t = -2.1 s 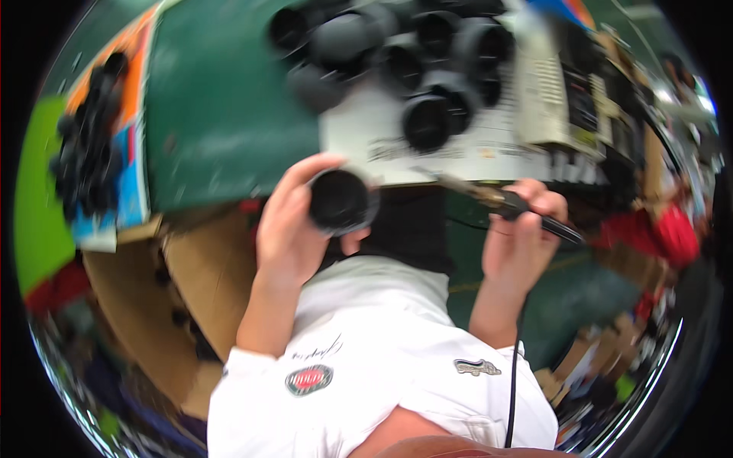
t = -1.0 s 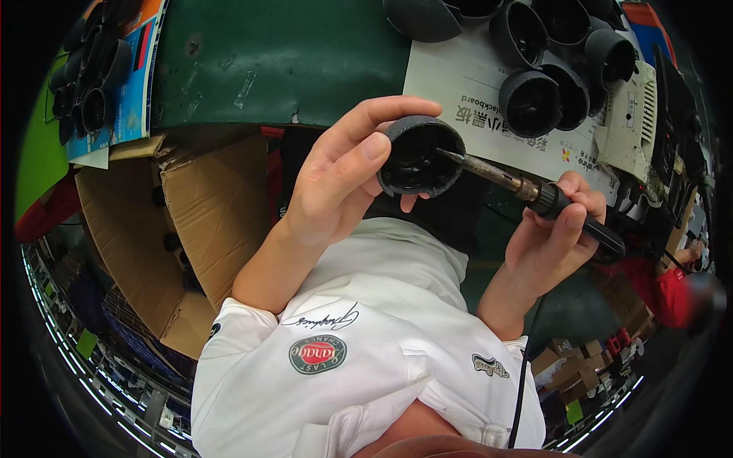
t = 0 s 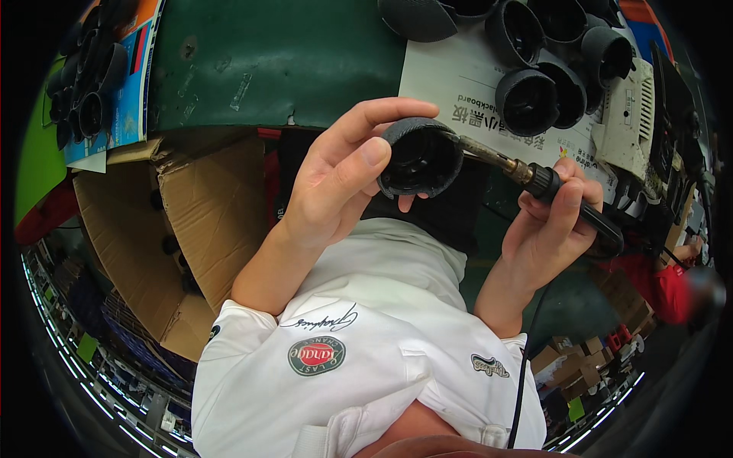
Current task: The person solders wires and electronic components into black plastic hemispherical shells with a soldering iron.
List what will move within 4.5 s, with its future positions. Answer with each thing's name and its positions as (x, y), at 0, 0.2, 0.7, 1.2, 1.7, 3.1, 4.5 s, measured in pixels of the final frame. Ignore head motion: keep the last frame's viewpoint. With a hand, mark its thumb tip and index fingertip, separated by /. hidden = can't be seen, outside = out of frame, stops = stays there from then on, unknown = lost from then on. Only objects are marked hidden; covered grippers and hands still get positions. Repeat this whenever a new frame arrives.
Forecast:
soldering iron: (542, 182) (542, 185) (542, 209) (505, 233) (507, 238) (503, 214) (573, 221)
black hemispherical plastic shell: (417, 156) (417, 156) (415, 155) (413, 156) (413, 154) hidden (392, 153)
right hand: (569, 186)/(573, 179) (569, 189)/(571, 183) (551, 235)/(578, 220) (480, 249)/(520, 272) (479, 257)/(524, 277) (518, 227)/(544, 213) (596, 247)/(600, 227)

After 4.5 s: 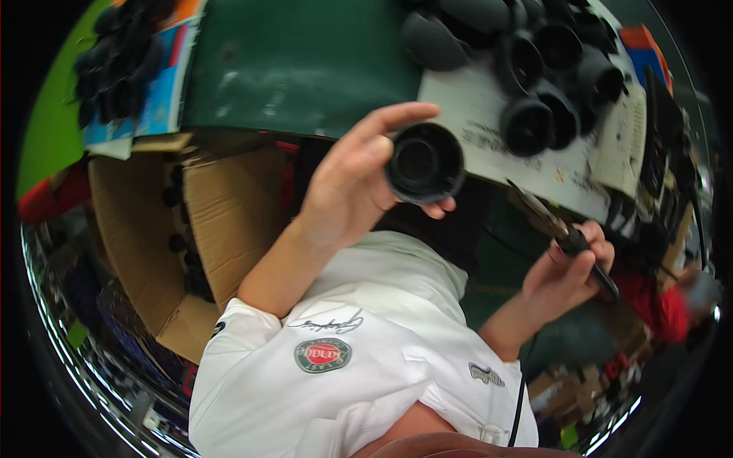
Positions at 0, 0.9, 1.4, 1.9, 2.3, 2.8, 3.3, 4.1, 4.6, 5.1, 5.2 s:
soldering iron: (569, 239) (578, 240) (630, 268) (628, 275) (622, 286) (613, 283) (613, 277) (613, 284) stops
left hand: (385, 137)/(432, 109) outside outside (440, 70)/(441, 3) (619, 173)/(633, 172) (645, 177)/(641, 167) (634, 187)/(635, 182) (656, 183)/(659, 177) (650, 183)/(646, 170) (574, 231)/(585, 235) (566, 236)/(575, 237)
right hand: (589, 261)/(593, 245) (588, 257)/(593, 249) (619, 277)/(627, 293) (621, 290)/(628, 295) (620, 304)/(622, 301) (614, 300)/(617, 295) stops

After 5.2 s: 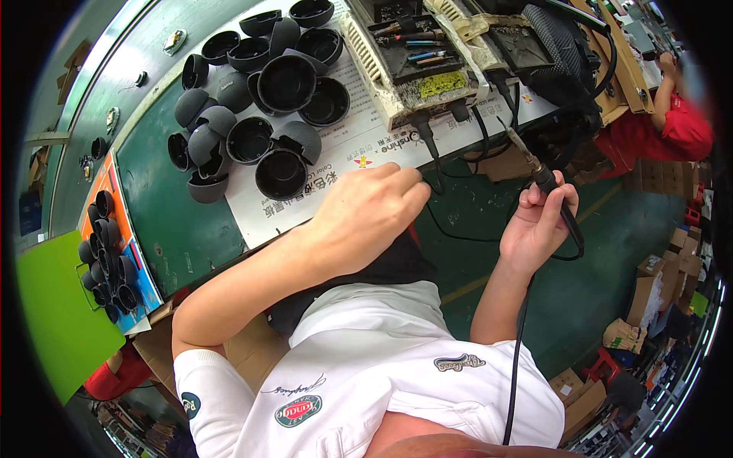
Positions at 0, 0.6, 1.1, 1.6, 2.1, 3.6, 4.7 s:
soldering iron: (544, 179) (541, 179) (539, 177) (549, 172) (555, 175) (398, 194) (355, 204)
black hemispherical plastic shell: (281, 175) (281, 175) (281, 175) (281, 175) (281, 175) (281, 175) (242, 248)
left hand: (407, 201)/(411, 196) (427, 61)/(416, 54) (428, 62)/(410, 56) (429, 231)/(423, 228) (295, 204)/(276, 213) (200, 243)/(180, 235) (197, 259)/(218, 220)
right hand: (559, 192)/(563, 184) (559, 194)/(559, 185) (554, 190)/(558, 184) (566, 188)/(564, 177) (566, 192)/(568, 176) (419, 211)/(429, 179) (367, 212)/(382, 190)

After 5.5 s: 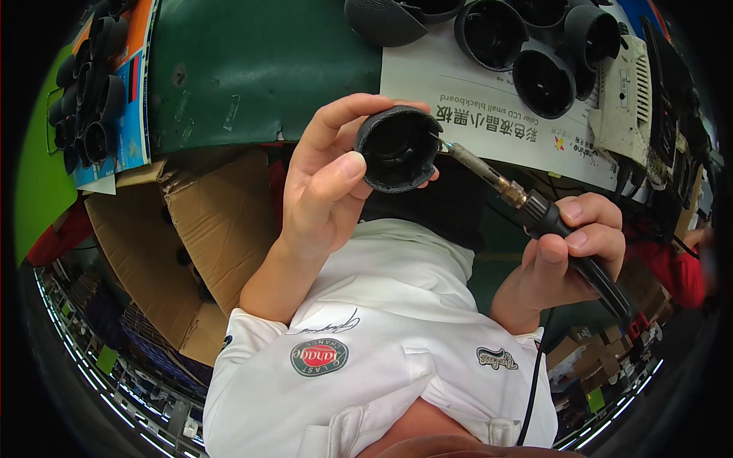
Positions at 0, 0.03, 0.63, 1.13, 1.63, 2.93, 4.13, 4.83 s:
soldering iron: (538, 213) (536, 212) (524, 194) (515, 193) (554, 228) (522, 197) (510, 198) (538, 231)
black hemispherical plastic shell: (397, 149) (398, 149) (398, 150) (394, 149) (375, 161) (390, 161) (386, 161) (372, 159)
left hand: (360, 159)/(386, 92) (359, 158)/(385, 91) (358, 154)/(387, 90) (355, 152)/(384, 89) (317, 130)/(381, 88) (325, 117)/(400, 112) (325, 110)/(400, 112) (306, 108)/(394, 93)
right hand: (520, 244)/(572, 239) (518, 240)/(570, 239) (503, 219)/(559, 226) (506, 220)/(552, 223) (562, 260)/(591, 239) (502, 236)/(564, 228) (489, 228)/(551, 227) (538, 271)/(574, 247)

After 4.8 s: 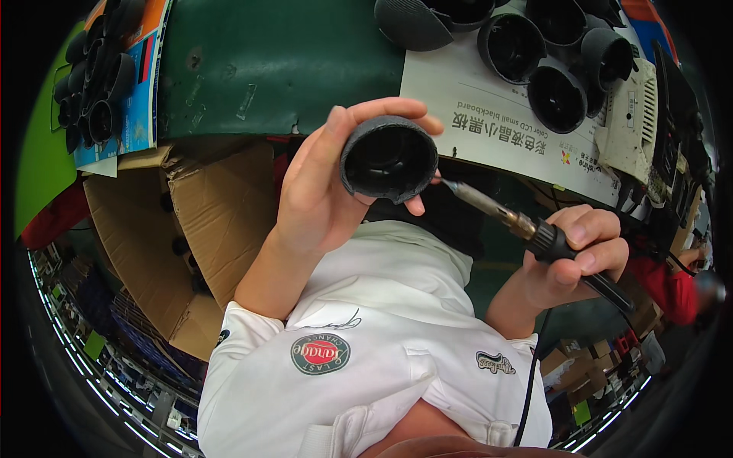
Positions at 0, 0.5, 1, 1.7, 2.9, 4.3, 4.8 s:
soldering iron: (546, 240) (559, 243) (551, 228) (531, 205) (552, 202) (556, 187) (537, 185)
black hemispherical plastic shell: (388, 159) (412, 150) (404, 165) (405, 163) outside hidden hidden
black hemispherical plastic shell: hidden hidden hidden hidden outside (311, 77) (329, 98)
left hand: (330, 101)/(416, 96) (354, 121)/(412, 86) (363, 123)/(422, 108) (362, 117)/(421, 108) unknown
right hand: (545, 278)/(579, 257) (571, 302)/(593, 256) (539, 271)/(587, 253) (510, 241)/(569, 236) (574, 234)/(581, 214) (562, 207)/(581, 195) (552, 199)/(566, 184)

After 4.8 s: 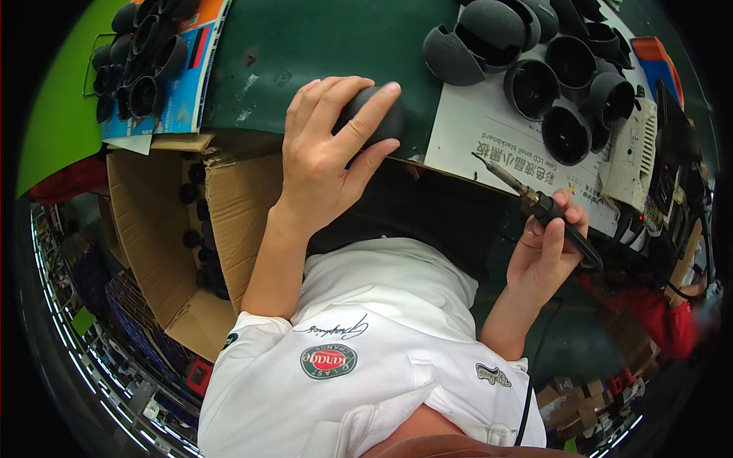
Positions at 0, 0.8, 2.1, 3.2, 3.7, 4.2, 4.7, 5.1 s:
soldering iron: (544, 208) (630, 263) (563, 232) (547, 215) (544, 217) (541, 220) (571, 244) (561, 235)
black hemispherical plastic shell: (373, 117) (415, 159) (441, 170) (442, 175) (441, 177) (439, 175) (453, 172) (449, 176)
left hand: (387, 140)/(389, 91) (370, 137)/(413, 97) (400, 137)/(439, 116) (408, 138)/(447, 129) (410, 143)/(447, 130) (408, 146)/(446, 128) (419, 191)/(440, 110) (419, 178)/(447, 118)
right hand: (556, 220)/(569, 209) (626, 282)/(637, 284) (577, 260)/(589, 238) (538, 240)/(582, 238) (543, 233)/(578, 239) (549, 238)/(576, 241) (583, 277)/(595, 259) (565, 263)/(593, 259)

